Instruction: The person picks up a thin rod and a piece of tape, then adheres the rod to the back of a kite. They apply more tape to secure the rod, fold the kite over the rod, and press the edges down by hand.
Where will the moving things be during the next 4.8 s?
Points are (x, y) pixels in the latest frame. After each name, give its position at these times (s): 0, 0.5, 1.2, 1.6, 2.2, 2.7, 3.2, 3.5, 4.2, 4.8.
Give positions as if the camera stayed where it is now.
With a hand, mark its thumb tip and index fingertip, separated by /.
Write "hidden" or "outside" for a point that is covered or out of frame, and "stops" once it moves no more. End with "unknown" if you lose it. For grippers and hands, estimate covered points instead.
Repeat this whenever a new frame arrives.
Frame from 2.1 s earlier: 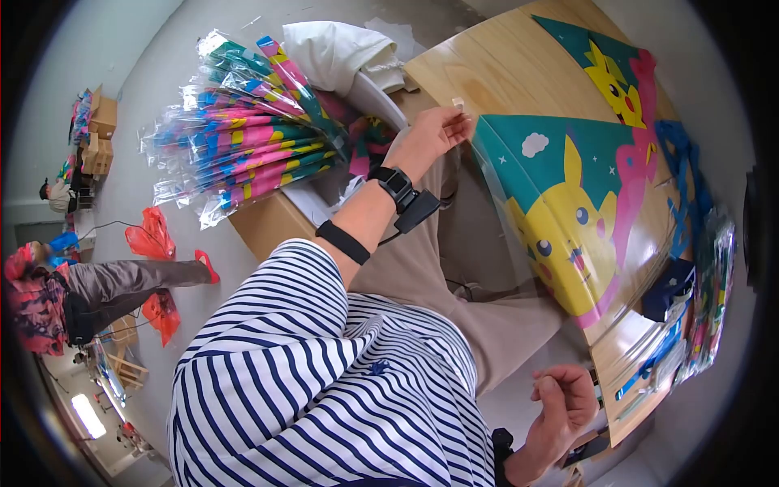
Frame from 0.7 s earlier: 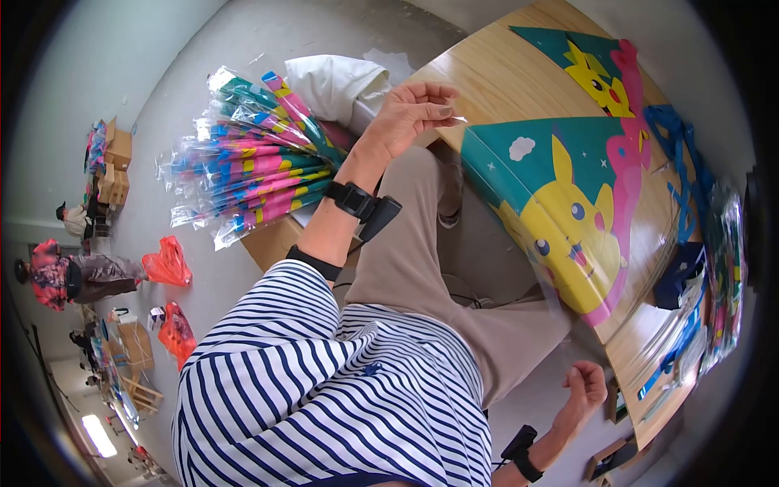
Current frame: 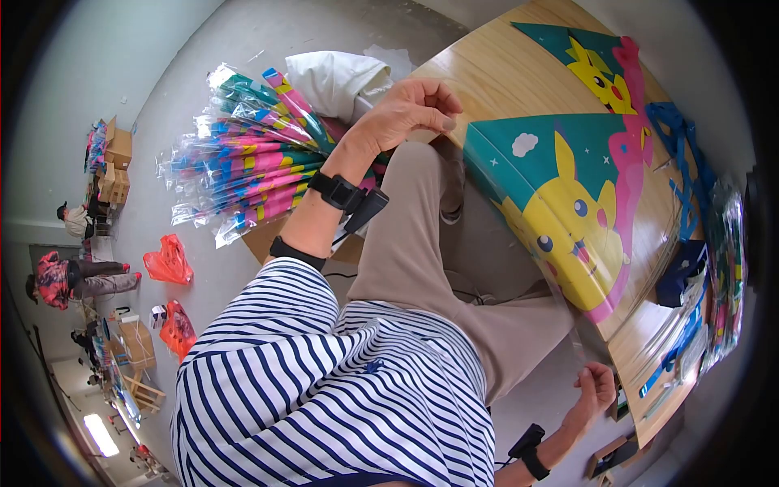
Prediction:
long strip of clear tape: (526, 241) (524, 243) (527, 248) (528, 250) (529, 250) (529, 254) (530, 253) (532, 253) (542, 248) (560, 260)
left hand: (450, 120)/(455, 107) (449, 125)/(449, 117) (454, 138)/(445, 127) (460, 144)/(457, 136) (462, 143)/(460, 138) (462, 150)/(459, 145) (462, 150)/(457, 141) (461, 147)/(461, 137) (454, 137)/(455, 129) (451, 114)/(450, 110)
right hand: (586, 373)/(587, 368) (587, 374)/(589, 370) (585, 378)/(588, 373) (587, 380)/(589, 376) (586, 378)/(588, 375) (586, 378)/(587, 376) (589, 377)/(591, 375) (590, 376)/(594, 374) (599, 375)/(602, 372) (614, 362)/(615, 360)

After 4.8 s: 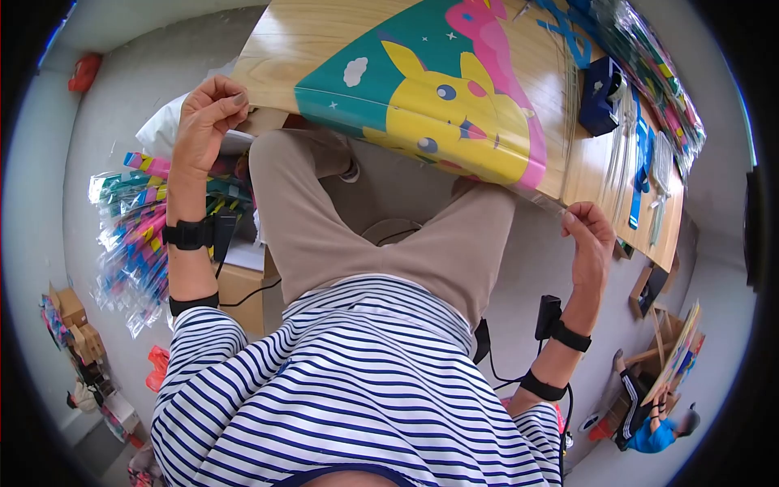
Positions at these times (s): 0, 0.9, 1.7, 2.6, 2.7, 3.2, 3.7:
long strip of clear tape: (420, 152) (539, 128) (555, 175) (252, 363) (276, 358) (351, 321) (374, 341)
left hand: (239, 96)/(237, 94) (344, 48)/(341, 39) (367, 162)/(361, 157) unknown
right hand: (569, 216)/(569, 213) (640, 205)/(642, 201) unknown

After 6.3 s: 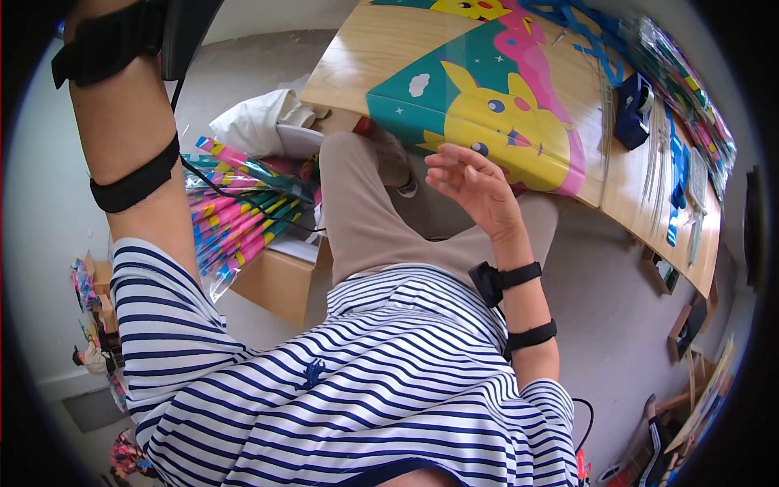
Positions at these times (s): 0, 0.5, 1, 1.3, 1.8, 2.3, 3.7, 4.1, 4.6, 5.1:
long strip of clear tape: hidden hidden (395, 85) (448, 119) (463, 121) (464, 121) (461, 122) stops

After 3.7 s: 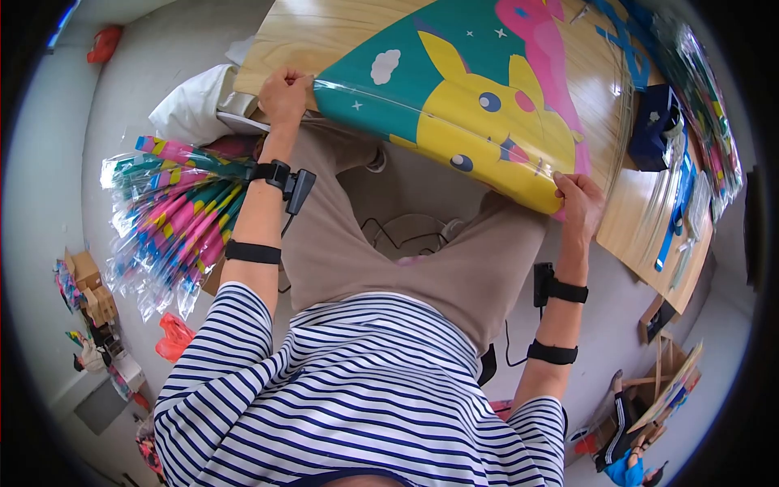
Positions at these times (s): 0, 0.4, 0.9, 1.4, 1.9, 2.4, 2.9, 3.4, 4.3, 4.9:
right hand: (558, 172)/(559, 181) (558, 171)/(559, 179) (558, 169)/(557, 176) (554, 172)/(557, 180) (554, 175)/(555, 179) (554, 172)/(560, 178) (556, 173)/(559, 177) (556, 174)/(558, 177) (564, 184)/(569, 189) (351, 148)/(365, 97)

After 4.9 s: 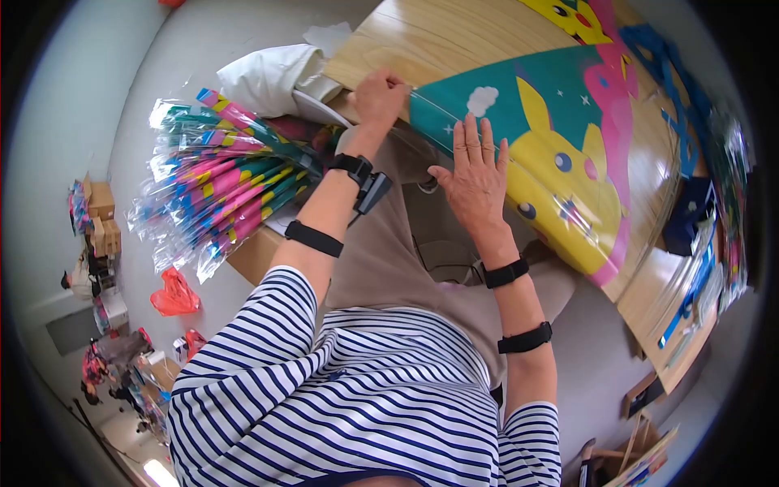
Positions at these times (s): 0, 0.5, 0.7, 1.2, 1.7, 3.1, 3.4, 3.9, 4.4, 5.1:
left hand: (400, 86)/(399, 85) (434, 136)/(439, 107) (435, 150)/(443, 110) (436, 151)/(447, 111) (436, 154)/(451, 112) unknown
right hand: (438, 169)/(465, 126) (432, 172)/(458, 126) (439, 174)/(469, 129) (499, 208)/(539, 177) (555, 240)/(595, 228) (598, 239)/(603, 240) (601, 239)/(605, 239) (606, 242)/(613, 238) (648, 250)/(654, 248) (696, 250)/(695, 249)

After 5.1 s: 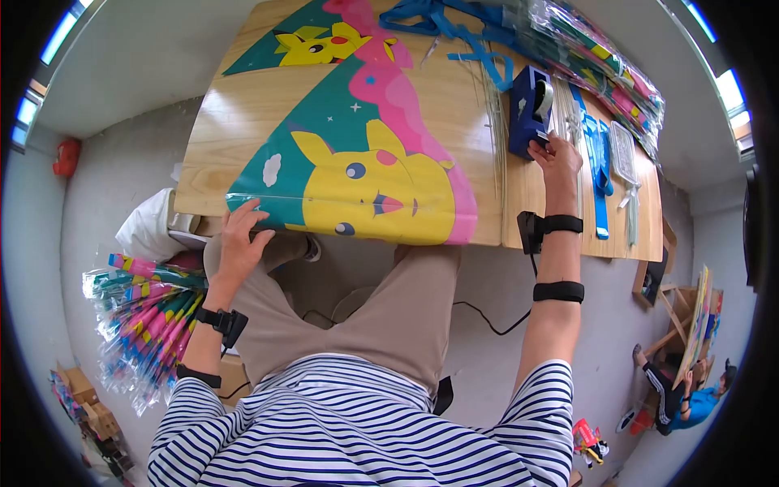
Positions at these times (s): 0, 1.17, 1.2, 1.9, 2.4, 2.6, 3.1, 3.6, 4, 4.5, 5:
short piece of clear tape: (538, 138) (530, 151) (531, 151) (440, 202) (425, 208) (424, 208) (426, 208) (424, 207) (434, 203) (425, 205) (432, 208)
left hand: (267, 235)/(264, 217) (282, 230)/(282, 216) (283, 230)/(283, 216) (329, 232)/(330, 216) (391, 254)/(389, 242) (399, 252)/(398, 238) (405, 249)/(408, 229) (402, 250)/(405, 231) (403, 253)/(406, 232) (400, 248)/(402, 231) (398, 247)/(403, 234)
right hand: (551, 133)/(549, 133) (539, 157)/(538, 154) (538, 157)/(536, 155) (445, 195)/(447, 199) (429, 205)/(433, 208) (429, 206)/(434, 209) (432, 206)/(437, 210) (439, 198)/(438, 206) (443, 197)/(443, 196) (426, 202)/(434, 201) (436, 207)/(442, 204)

